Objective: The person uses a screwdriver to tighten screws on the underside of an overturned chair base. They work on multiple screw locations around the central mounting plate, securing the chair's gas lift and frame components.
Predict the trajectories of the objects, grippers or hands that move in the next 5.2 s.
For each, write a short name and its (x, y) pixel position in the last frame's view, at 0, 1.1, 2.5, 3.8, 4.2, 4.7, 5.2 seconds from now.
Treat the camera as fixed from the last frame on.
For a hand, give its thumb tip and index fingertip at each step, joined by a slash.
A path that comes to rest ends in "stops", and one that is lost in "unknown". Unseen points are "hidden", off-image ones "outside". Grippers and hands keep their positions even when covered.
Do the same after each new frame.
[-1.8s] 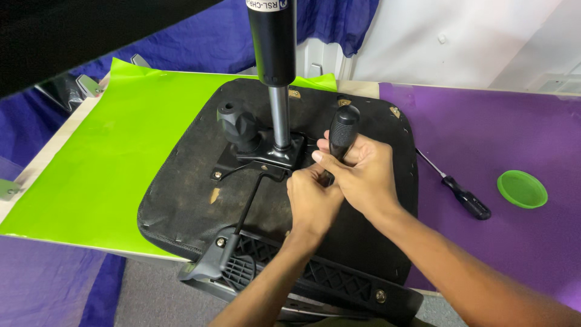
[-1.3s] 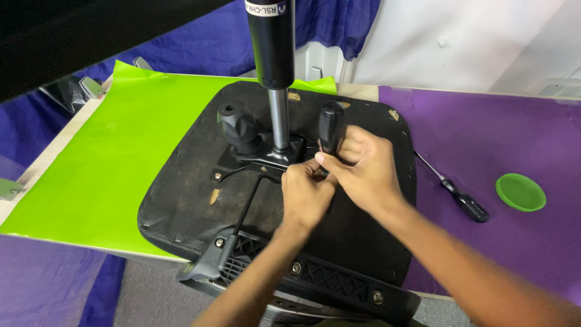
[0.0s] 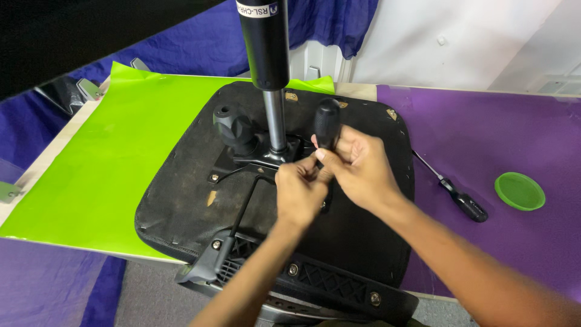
left hand: (332, 165)/(324, 171) (339, 172)/(342, 166) (334, 180)/(334, 176) (332, 174)/(320, 188) (333, 173)/(328, 182) (337, 176)/(337, 176) (336, 174)/(339, 172)
right hand: (319, 153)/(315, 137) (318, 157)/(315, 132) (319, 166)/(304, 141) (314, 151)/(312, 136) (313, 156)/(308, 129) (314, 163)/(302, 135) (316, 161)/(311, 134)

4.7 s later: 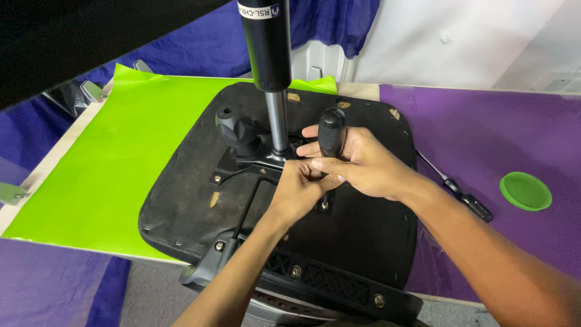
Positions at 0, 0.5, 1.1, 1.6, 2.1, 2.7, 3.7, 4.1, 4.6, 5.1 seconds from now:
large screwdriver with black textured handle: (330, 154) (329, 156) (333, 156) (342, 151) (340, 156) (343, 152) (335, 154) (328, 154) (321, 160) (338, 153)
left hand: (340, 177)/(341, 176) (339, 175)/(342, 172) (338, 177)/(335, 183) (339, 174)/(338, 176) (347, 180)/(353, 176) (353, 176)/(356, 175) (346, 177)/(350, 179) (340, 178)/(338, 175) (333, 183)/(332, 181) (341, 175)/(336, 179)
right hand: (318, 164)/(305, 136) (319, 162)/(314, 135) (315, 161)/(318, 138) (330, 149)/(339, 120) (308, 157)/(328, 158) (308, 143)/(329, 147) (301, 143)/(322, 158) (306, 156)/(321, 143) (310, 169)/(310, 156) (320, 155)/(326, 131)

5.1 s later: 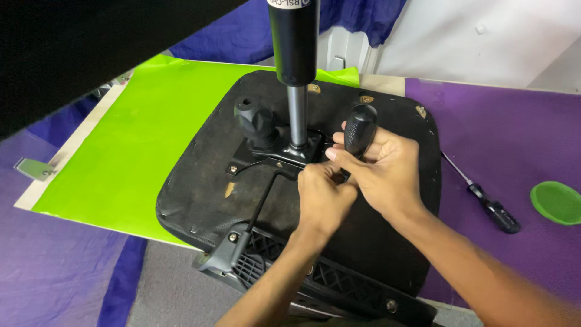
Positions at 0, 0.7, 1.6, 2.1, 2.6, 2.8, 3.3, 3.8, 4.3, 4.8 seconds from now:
left hand: (354, 174)/(348, 178) (353, 177)/(353, 173) (354, 181)/(358, 176) (356, 181)/(362, 177) (357, 175)/(344, 183) (359, 179)/(362, 170) (350, 172)/(345, 180) (353, 179)/(349, 181) (358, 177)/(361, 174) (353, 183)/(359, 176)
right hand: (334, 153)/(342, 129) (332, 154)/(342, 128) (339, 164)/(334, 138) (331, 163)/(333, 134) (335, 158)/(344, 142) (342, 158)/(338, 133) (337, 154)/(341, 143) (337, 152)/(346, 129) (343, 158)/(341, 123) (341, 166)/(335, 134)

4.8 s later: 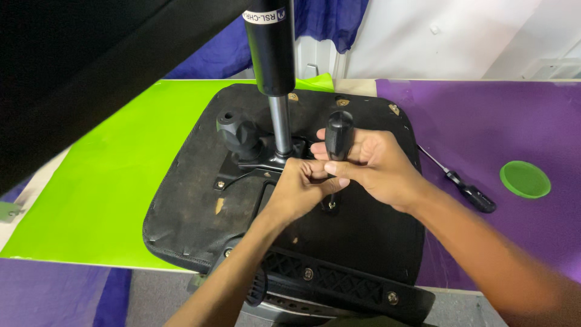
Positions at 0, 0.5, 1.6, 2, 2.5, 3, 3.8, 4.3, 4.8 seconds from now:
left hand: (344, 183)/(348, 176) (348, 178)/(350, 176) (349, 175)/(335, 185) (344, 176)/(344, 173) (349, 179)/(350, 173) (351, 172)/(342, 184) (345, 182)/(348, 175) (351, 178)/(357, 170) (350, 175)/(351, 169)
right hand: (330, 168)/(321, 138) (331, 164)/(323, 131) (325, 155)/(332, 127) (325, 155)/(328, 125) (329, 164)/(320, 135) (328, 160)/(323, 130) (329, 167)/(318, 140) (326, 162)/(322, 132) (328, 156)/(334, 132)

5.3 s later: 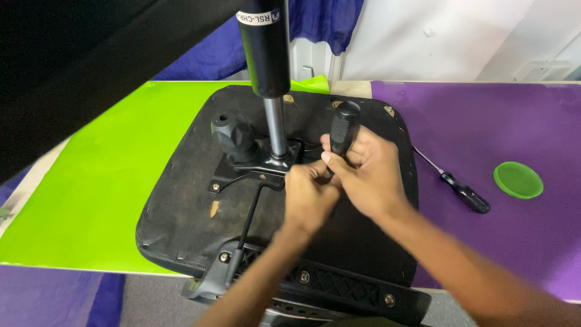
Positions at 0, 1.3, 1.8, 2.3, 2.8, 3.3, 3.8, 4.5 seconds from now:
right hand: (324, 153)/(327, 132) (322, 160)/(335, 132) (314, 165)/(317, 135) (322, 171)/(313, 148) (323, 156)/(331, 134) (320, 160)/(321, 130) (324, 164)/(317, 142) (323, 165)/(313, 141)

